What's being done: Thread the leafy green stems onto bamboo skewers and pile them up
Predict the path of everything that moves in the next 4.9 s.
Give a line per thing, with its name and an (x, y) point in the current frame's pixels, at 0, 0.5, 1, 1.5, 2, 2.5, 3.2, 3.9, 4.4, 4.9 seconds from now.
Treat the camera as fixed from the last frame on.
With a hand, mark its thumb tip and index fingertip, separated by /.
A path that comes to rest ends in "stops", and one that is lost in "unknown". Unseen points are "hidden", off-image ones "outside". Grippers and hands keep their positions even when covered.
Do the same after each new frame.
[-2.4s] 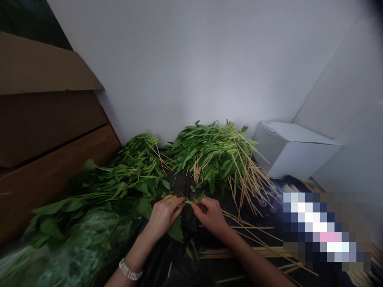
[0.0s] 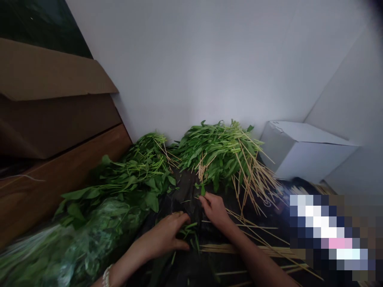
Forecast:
leafy green stems: hidden (130, 167) (119, 162) (149, 181) (168, 185) (173, 190) (174, 194) (160, 185) (166, 195) (179, 197)
left hand: (189, 244)/(192, 227) (125, 164)/(129, 162) (103, 152)/(99, 145) (184, 197)/(191, 181) (180, 212)/(190, 202) (170, 191)/(170, 187) (171, 191)/(175, 189) (121, 173)/(125, 169) (150, 187)/(150, 182) (169, 194)/(175, 195)
right hand: (201, 197)/(202, 206) (200, 198)/(201, 206) (199, 198)/(201, 207) (196, 199)/(198, 184) (205, 189)/(202, 187) (201, 193)/(198, 192) (197, 196)/(194, 198) (202, 191)/(198, 195) (200, 192)/(197, 198) (197, 196)/(194, 202)

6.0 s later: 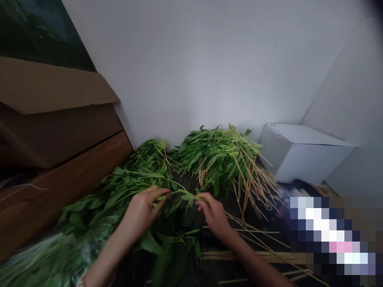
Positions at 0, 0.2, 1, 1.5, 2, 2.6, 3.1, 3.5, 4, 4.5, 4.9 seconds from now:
leafy green stems: (171, 199) (179, 203) (161, 199) (180, 207) (186, 208) (147, 207) (180, 216) (183, 216) (181, 217) (161, 234) (131, 238)
left hand: (166, 196)/(168, 193) (171, 200)/(177, 194) (147, 179)/(150, 182) (180, 199)/(185, 196) (183, 207)/(185, 204) (154, 180)/(157, 182) (187, 211)/(190, 213) (181, 215)/(187, 211) (185, 216)/(184, 221) (176, 201)/(176, 210) (153, 192)/(156, 200)
right hand: (201, 202)/(196, 200) (199, 205)/(193, 203) (201, 198)/(200, 199) (198, 200)/(200, 202) (197, 202)/(198, 206) (198, 202)/(201, 203) (193, 212)/(193, 213) (195, 213)/(189, 208) (194, 218)/(191, 224) (191, 219)/(186, 221) (196, 212)/(192, 211)

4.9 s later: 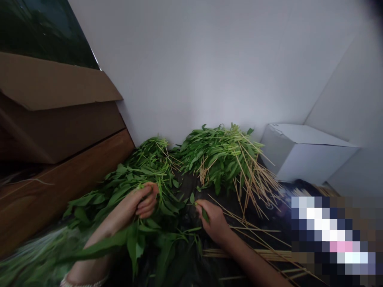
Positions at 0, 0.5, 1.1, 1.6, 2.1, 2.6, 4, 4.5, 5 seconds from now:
leafy green stems: (136, 231) (164, 231) (179, 238) stops
leafy green stems: hidden hidden (156, 182) (171, 182) (179, 183) (177, 187) (172, 189) (183, 193) (183, 192)
left hand: (157, 188)/(159, 196) (196, 254)/(196, 225) (156, 176)/(160, 173) (185, 196)/(193, 190) (179, 199)/(187, 188) (161, 182)/(163, 176) (145, 172)/(146, 166) (178, 188)/(178, 188) (179, 189)/(181, 184)
right hand: (198, 209)/(194, 208) (199, 208)/(194, 206) (185, 239)/(170, 229) (196, 207)/(196, 196) (208, 191)/(205, 199) (209, 190)/(206, 197) (204, 195)/(203, 199) stops

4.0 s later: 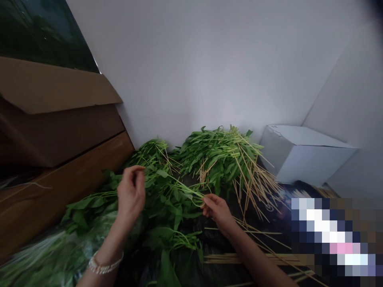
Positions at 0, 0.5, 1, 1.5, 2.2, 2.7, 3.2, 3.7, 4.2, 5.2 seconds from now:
leafy green stems: (171, 191) (182, 196) (183, 195) (182, 196) (184, 198) (184, 203) (171, 194) (187, 203) (187, 207) (159, 200)
left hand: (145, 174)/(146, 169) (177, 190)/(178, 190) (178, 192)/(181, 187) (177, 193)/(179, 194) (181, 195)/(184, 192) (178, 200)/(182, 200) (155, 173)/(158, 177) (186, 202)/(191, 197) (185, 206)/(190, 203) (150, 171)/(150, 174)
right hand: (203, 197)/(203, 202) (205, 197)/(203, 202) (204, 198)/(202, 204) (201, 200)/(199, 206) (200, 201)/(200, 206) (198, 202)/(197, 208) (200, 201)/(200, 204) (198, 204)/(197, 206) (197, 205)/(197, 209) (201, 201)/(200, 200)

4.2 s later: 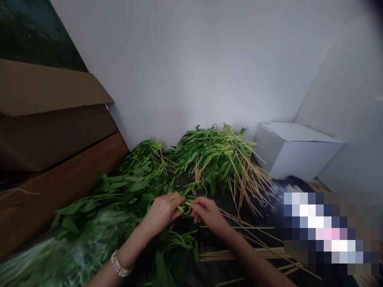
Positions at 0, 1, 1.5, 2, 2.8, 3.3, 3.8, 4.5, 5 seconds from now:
leafy green stems: (182, 206) (152, 201) (182, 209) (167, 204) (179, 203) (168, 208) (169, 236) (172, 245) (172, 245)
leafy green stems: hidden hidden hidden hidden hidden hidden hidden (180, 206) (171, 194)
left hand: (179, 206)/(184, 203) (141, 172)/(141, 175) (189, 207)/(193, 201) (182, 193)/(179, 193) (182, 198)/(187, 197) (173, 192)/(175, 192) (191, 237)/(195, 233) (176, 190)/(180, 192) (166, 190)/(166, 190)
right hand: (191, 205)/(192, 208) (195, 200)/(194, 200) (192, 206)/(192, 204) (191, 209)/(190, 195) (194, 203)/(192, 209) (199, 214)/(198, 220) (219, 193)/(216, 193) (257, 260)/(253, 263) (179, 177)/(177, 179)

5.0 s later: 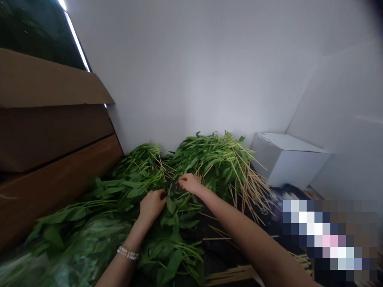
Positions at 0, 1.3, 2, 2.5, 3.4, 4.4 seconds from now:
leafy green stems: (171, 201) (176, 196) (178, 196) (177, 200) (166, 201) (173, 204)
left hand: (166, 196)/(166, 196) (152, 180)/(156, 182) (174, 193)/(173, 196) (175, 202)/(178, 203) (145, 185)/(144, 186) (169, 196)/(172, 195)
right hand: (180, 183)/(178, 184) (202, 180)/(205, 180) (197, 180)/(200, 182) (196, 180)/(199, 182) (193, 187)/(194, 185) (189, 191)/(189, 189)

